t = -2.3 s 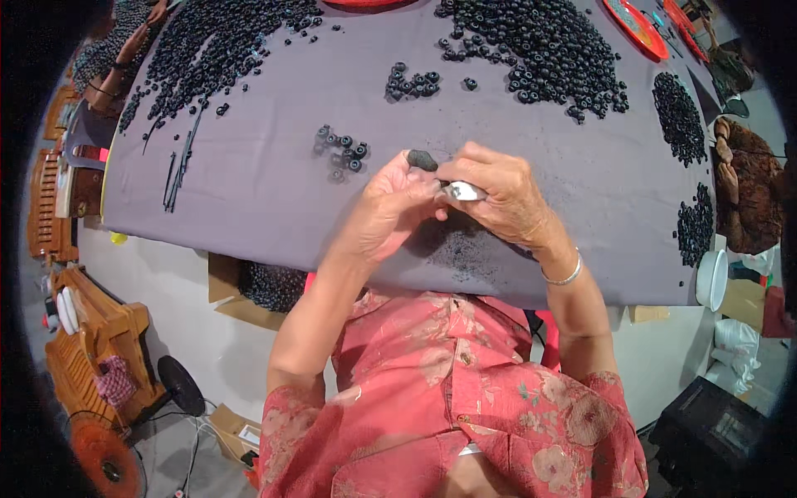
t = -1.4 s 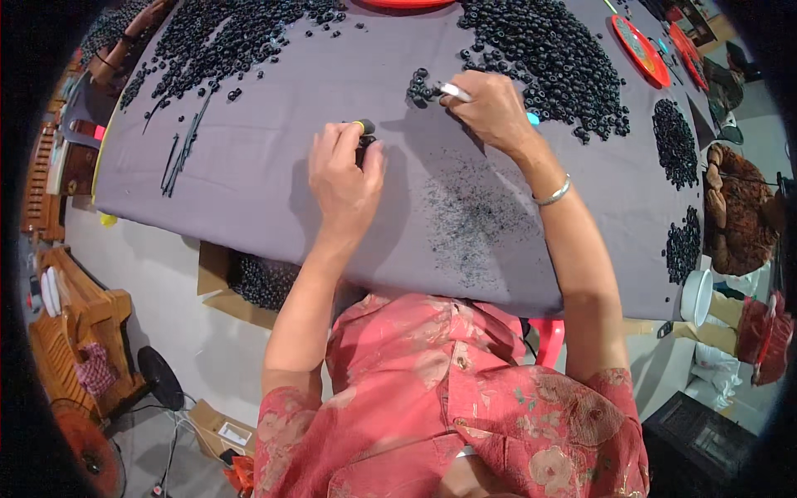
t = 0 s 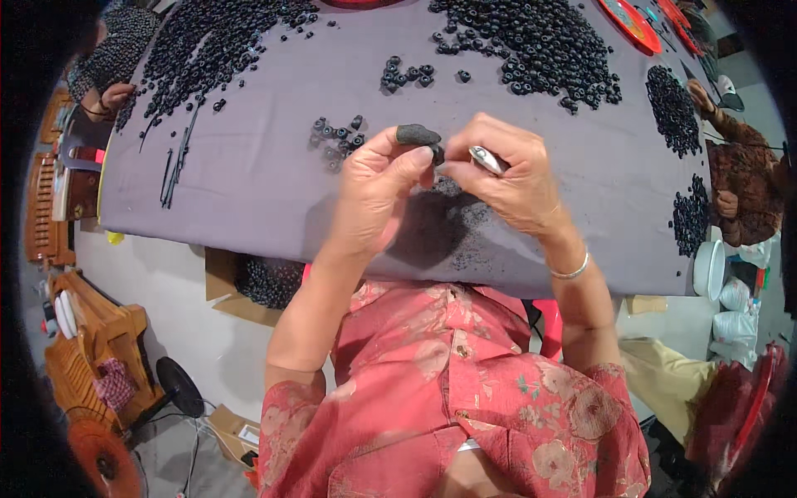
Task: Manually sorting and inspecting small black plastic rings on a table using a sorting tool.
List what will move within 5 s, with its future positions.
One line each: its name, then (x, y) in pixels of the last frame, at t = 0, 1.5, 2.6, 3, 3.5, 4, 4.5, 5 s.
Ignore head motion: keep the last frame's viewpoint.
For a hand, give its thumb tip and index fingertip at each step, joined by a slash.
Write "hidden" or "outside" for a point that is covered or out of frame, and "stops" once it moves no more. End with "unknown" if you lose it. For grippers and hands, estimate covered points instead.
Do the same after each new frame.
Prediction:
small knife with turquoise handle: (491, 161) (460, 145) (454, 163) (457, 148) (496, 142) (497, 112) (498, 124) (489, 139)
small black plastic ring: (437, 154) (420, 172) (419, 159) (429, 166) (443, 193) hidden hidden hidden
small black plastic ring: hidden hidden (482, 107) (482, 107) (482, 107) (479, 108) (470, 117) (463, 137)
left hand: (425, 156)/(426, 136) (416, 169)/(423, 150) (409, 160)/(406, 137) (420, 163)/(413, 138) (431, 184)/(433, 158) (366, 137)/(361, 119) (390, 128)/(379, 106) (452, 129)/(452, 118)
right hand: (452, 166)/(451, 150) (427, 174)/(429, 183) (437, 174)/(435, 151) (448, 156)/(443, 141) (462, 155)/(472, 154) (492, 109)/(495, 101) (469, 127)/(472, 109) (460, 148)/(462, 124)

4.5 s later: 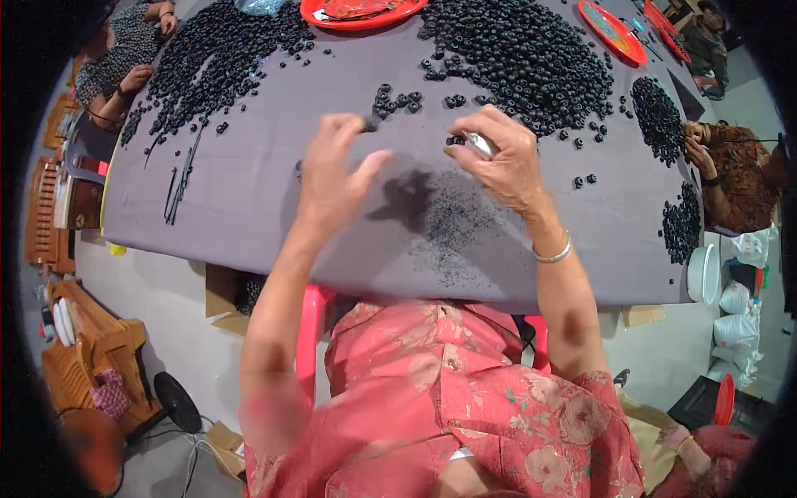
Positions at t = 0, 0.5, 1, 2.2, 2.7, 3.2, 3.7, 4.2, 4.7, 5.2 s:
small knife with turquoise handle: (482, 146) (473, 160) (470, 167) (451, 165) (449, 180) (451, 120) (422, 108) (465, 164) (462, 185) (458, 173)
small black plastic ring: (455, 141) (448, 159) (442, 171) (425, 159) hidden hidden hidden hidden hidden hidden
small black plastic ring: (413, 107) (413, 107) (413, 107) (413, 107) (413, 107) (413, 107) (420, 137) (428, 175) (430, 187) (423, 182)
left hand: (381, 153)/(371, 132) (439, 152)/(439, 142) (430, 166)/(435, 155) (418, 159)/(419, 150) (427, 176)/(432, 159) (339, 166)/(340, 155) (345, 163)/(337, 147) (416, 173)/(422, 163) (420, 180)/(420, 170) (414, 180)/(420, 167)
right hand: (455, 150)/(458, 133) (446, 170)/(448, 147) (441, 179)/(442, 166) (443, 168)/(442, 151) (436, 186)/(434, 167) (442, 121)/(446, 119) (418, 116)/(423, 110) (428, 180)/(429, 179) (432, 194)/(431, 177) (427, 183)/(425, 181)

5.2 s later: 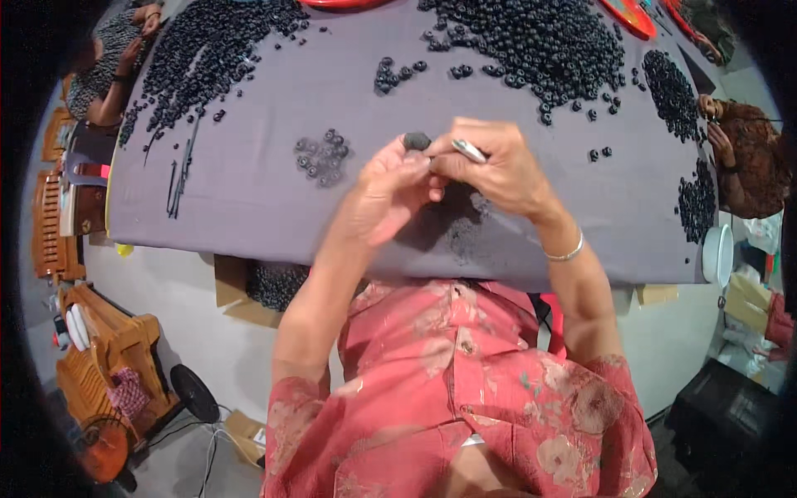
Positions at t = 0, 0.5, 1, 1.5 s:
small knife with turquoise handle: (471, 151) (461, 164) (459, 165) (460, 145)
left hand: (424, 159)/(430, 145) (411, 155)/(416, 144) (413, 154)/(420, 145) (437, 169)/(437, 151)
right hand: (438, 162)/(436, 160) (450, 173)/(446, 143) (447, 173)/(442, 150) (449, 151)/(447, 135)

